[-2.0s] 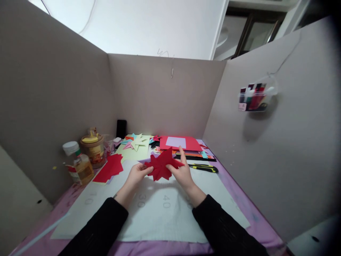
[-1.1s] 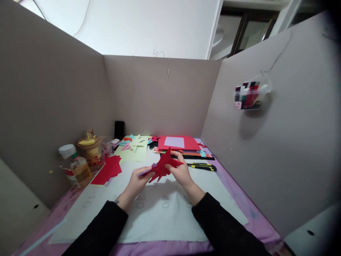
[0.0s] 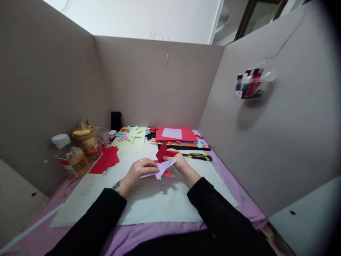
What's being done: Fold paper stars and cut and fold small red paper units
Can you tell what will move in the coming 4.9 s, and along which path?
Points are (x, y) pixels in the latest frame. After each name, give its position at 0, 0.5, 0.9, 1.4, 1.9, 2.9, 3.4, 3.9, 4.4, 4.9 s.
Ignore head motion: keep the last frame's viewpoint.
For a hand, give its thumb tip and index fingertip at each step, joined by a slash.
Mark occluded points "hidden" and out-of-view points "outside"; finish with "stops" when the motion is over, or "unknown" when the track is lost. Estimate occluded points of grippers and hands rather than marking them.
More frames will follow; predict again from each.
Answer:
red paper star with one lilac point: (163, 162) (157, 159) (155, 161) (155, 164) (153, 162) (156, 156) (154, 160) (151, 156) (148, 154) (146, 156)
left hand: (155, 174)/(160, 172) (149, 161)/(146, 161) (150, 157)/(151, 155) (149, 157)/(149, 159) (148, 158)/(149, 156) (146, 162)/(147, 158) (134, 149)/(146, 151) (140, 153)/(144, 150) (138, 151)/(142, 148) (143, 161)/(143, 151)
right hand: (163, 158)/(164, 155) (163, 158)/(161, 157) (161, 159)/(160, 157) (161, 160)/(159, 158) (162, 161)/(159, 157) (162, 160)/(158, 157) (167, 161)/(160, 160) (163, 160)/(153, 157) (158, 164)/(148, 162) (154, 172)/(152, 155)

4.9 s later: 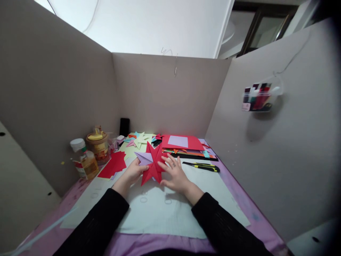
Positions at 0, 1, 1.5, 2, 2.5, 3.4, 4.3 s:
red paper star with one lilac point: (153, 163) (157, 172) (159, 169) (161, 166) (161, 166) (159, 164) (165, 158)
left hand: (151, 167)/(150, 158) (151, 163)/(149, 157) (144, 158)/(143, 156) (149, 161)/(148, 157) (150, 162)/(149, 160) (149, 161)/(149, 155) (148, 162)/(142, 155)
right hand: (161, 179)/(159, 161) (165, 172)/(164, 169) (167, 170)/(165, 167) (169, 169)/(167, 165) (169, 168)/(167, 164) (166, 165)/(165, 161) (172, 156)/(170, 154)

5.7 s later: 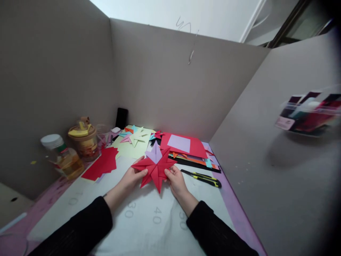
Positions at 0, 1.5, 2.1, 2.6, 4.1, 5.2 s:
red paper star with one lilac point: (156, 166) (145, 164) (150, 168) (149, 168) (158, 177) (157, 177)
left hand: (148, 170)/(147, 158) (146, 172)/(147, 167) (151, 172)/(154, 167) (149, 173)/(150, 168) (158, 183)/(161, 175) (159, 182)/(161, 172)
right hand: (165, 169)/(165, 166) (147, 205)/(146, 177) (172, 170)/(173, 169) (164, 175)/(168, 172) (171, 183)/(169, 187) (167, 182)/(162, 180)

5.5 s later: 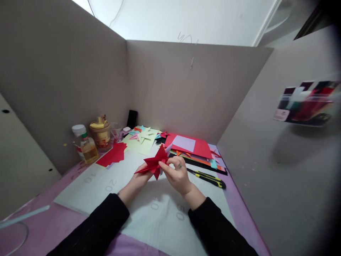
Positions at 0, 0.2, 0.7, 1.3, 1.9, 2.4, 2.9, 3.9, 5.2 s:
left hand: (157, 169)/(160, 161) (157, 168)/(161, 161) (157, 170)/(161, 164) (160, 172)/(163, 170) (160, 172)/(162, 165) (149, 161)/(153, 158) unknown
right hand: (166, 166)/(160, 163) (165, 169)/(158, 166) (165, 166)/(161, 165) (165, 166)/(162, 167) (165, 162)/(168, 164) (164, 160)/(178, 146) (171, 166)/(172, 150) (171, 165)/(167, 167) (168, 163)/(163, 161)

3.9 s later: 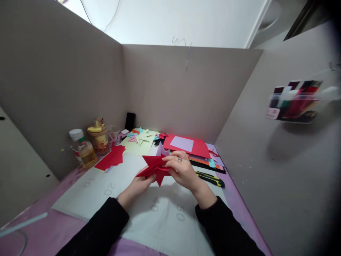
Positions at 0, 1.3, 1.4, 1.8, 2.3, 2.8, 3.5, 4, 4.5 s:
red paper star with one lilac point: (158, 166) (159, 168) (159, 168) (159, 168) (160, 171) (155, 164) (157, 176) (157, 171) (157, 171)
left hand: (157, 174)/(160, 166) (158, 173)/(160, 168) (157, 173)/(160, 167) (158, 174)/(161, 167) (159, 176)/(163, 171) (156, 171)/(158, 168) (143, 174)/(162, 170) (158, 176)/(160, 171) (158, 177)/(160, 171)
right hand: (170, 166)/(165, 168) (166, 165)/(161, 163) (166, 165)/(162, 163) (167, 165)/(162, 165) (164, 167)/(163, 169) (166, 161)/(174, 145) (159, 172)/(160, 150) (164, 165)/(162, 154) (165, 166)/(161, 165)

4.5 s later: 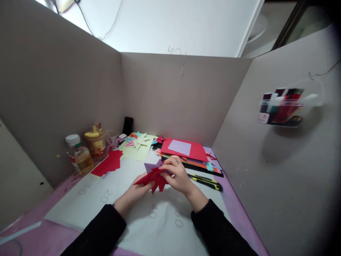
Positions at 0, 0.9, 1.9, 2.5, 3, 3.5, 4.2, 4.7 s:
right hand: (163, 171)/(159, 170) (162, 172)/(160, 170) (162, 177)/(160, 165) (166, 170)/(164, 170) (165, 172)/(165, 173) (163, 176)/(162, 177) (163, 171)/(161, 175) (163, 170)/(160, 171)

